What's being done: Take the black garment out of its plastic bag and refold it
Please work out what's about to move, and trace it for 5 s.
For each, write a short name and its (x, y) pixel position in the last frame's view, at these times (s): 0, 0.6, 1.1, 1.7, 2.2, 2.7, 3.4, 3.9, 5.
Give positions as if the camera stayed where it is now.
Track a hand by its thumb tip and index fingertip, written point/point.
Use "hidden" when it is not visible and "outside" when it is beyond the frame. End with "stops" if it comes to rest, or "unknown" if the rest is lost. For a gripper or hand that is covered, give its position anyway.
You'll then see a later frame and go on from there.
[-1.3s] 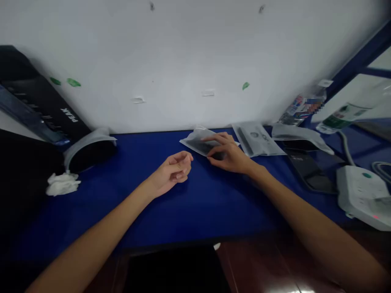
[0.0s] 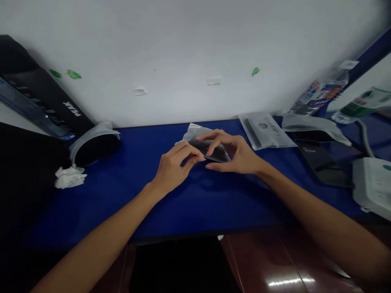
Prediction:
left hand: (203, 156)/(202, 159) (204, 158)/(203, 160) (209, 161)/(205, 163) (209, 158)/(203, 162) (211, 158)/(203, 163) (206, 155)/(203, 160) (167, 182)/(168, 191) (194, 171)/(196, 176) (195, 157)/(193, 138)

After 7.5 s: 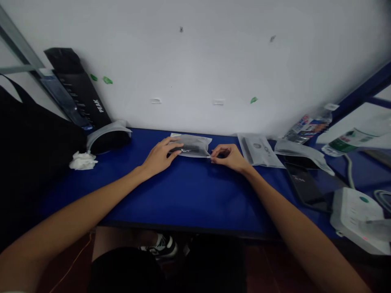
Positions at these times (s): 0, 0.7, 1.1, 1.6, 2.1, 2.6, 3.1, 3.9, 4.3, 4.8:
frosted plastic zip bag: (191, 146) (181, 142) (180, 141) (180, 142) (181, 140) (182, 141) stops
black sock-like garment: (191, 149) (182, 144) (181, 144) (181, 144) (181, 144) stops
left hand: (181, 151)/(185, 145) (197, 158)/(199, 155) (197, 154)/(200, 154) (200, 154)/(203, 155) (195, 155)/(195, 157) (193, 156)/(194, 157) (195, 155)/(191, 160) (189, 153)/(189, 157) (187, 155)/(188, 155) (186, 155)/(188, 155)
right hand: (209, 160)/(212, 157) (203, 152)/(202, 154) (200, 153)/(203, 159) (200, 153)/(205, 160) (201, 154)/(205, 161) (202, 157)/(202, 161) (203, 157)/(201, 160) (204, 155)/(206, 158) stops

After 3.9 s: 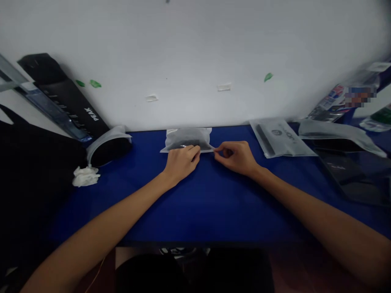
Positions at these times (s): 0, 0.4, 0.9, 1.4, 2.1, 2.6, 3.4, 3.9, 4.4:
left hand: (197, 152)/(197, 156) (194, 154)/(196, 154) (194, 155)/(195, 155) (189, 154)/(188, 156) (182, 153)/(181, 155) (176, 153)/(177, 154) (170, 152)/(171, 152) (168, 151)/(169, 150) (166, 151)/(167, 149)

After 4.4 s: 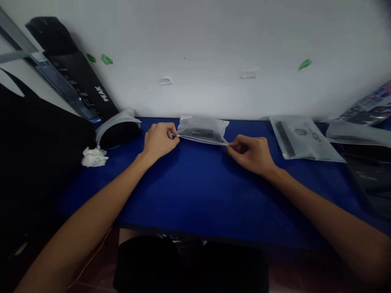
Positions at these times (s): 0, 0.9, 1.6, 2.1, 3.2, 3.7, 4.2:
frosted plastic zip bag: (203, 129) (203, 129) (202, 130) (204, 134) (212, 142) (213, 139) (225, 135)
black sock-like garment: (202, 132) (203, 132) (201, 133) (202, 136) (203, 147) (196, 147) (197, 147)
left hand: (175, 139)/(176, 138) (172, 137)/(173, 136) (173, 136)/(178, 132) (181, 132)/(185, 136) (197, 149)/(206, 142) (191, 138)/(194, 141) (175, 132)/(188, 131)
right hand: (227, 147)/(233, 151) (227, 146)/(234, 152) (226, 148)/(232, 152) (223, 154)/(224, 157) (223, 154)/(216, 129) (232, 146)/(218, 141) (248, 145)/(233, 136)

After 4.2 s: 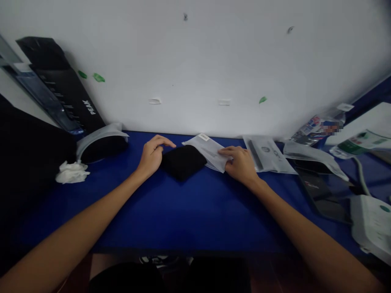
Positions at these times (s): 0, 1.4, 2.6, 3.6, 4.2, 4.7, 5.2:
frosted plastic zip bag: (209, 151) (211, 152) (269, 213) (283, 204) (290, 203) stops
black sock-like garment: (184, 162) (179, 151) (179, 152) (179, 152) (176, 155) (181, 156) (202, 163)
left hand: (163, 148)/(176, 148) (188, 158)/(180, 146) (184, 155)/(178, 148) (184, 156)/(178, 148) (166, 147)/(164, 138) (172, 148)/(166, 140) (188, 156)/(191, 148)
right hand: (228, 161)/(216, 152) (203, 168)/(198, 153) (267, 233)/(257, 213) (277, 210)/(270, 199) (200, 168)/(192, 152) (198, 173)/(187, 161) (223, 151)/(217, 142)

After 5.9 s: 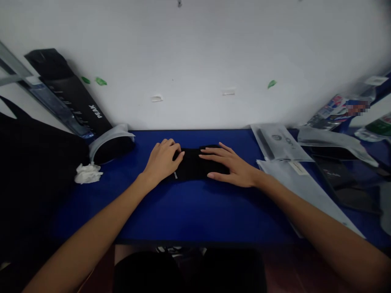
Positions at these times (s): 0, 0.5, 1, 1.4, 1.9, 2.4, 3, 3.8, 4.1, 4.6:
black sock-like garment: (195, 164) (218, 169) (206, 159) (209, 157) (204, 157) (196, 159) stops
left hand: (183, 152)/(180, 156) (204, 162)/(200, 168) (195, 160)/(198, 147) (207, 169)/(205, 152) (184, 153)/(195, 138) (177, 149)/(174, 154) (184, 146)/(185, 145) (192, 158)/(193, 156) stops
right hand: (208, 175)/(198, 158) (212, 159)/(208, 151) (217, 163)/(203, 152) (225, 162)/(207, 149) (223, 163)/(206, 147) (221, 164)/(205, 148) (214, 163)/(210, 162) stops

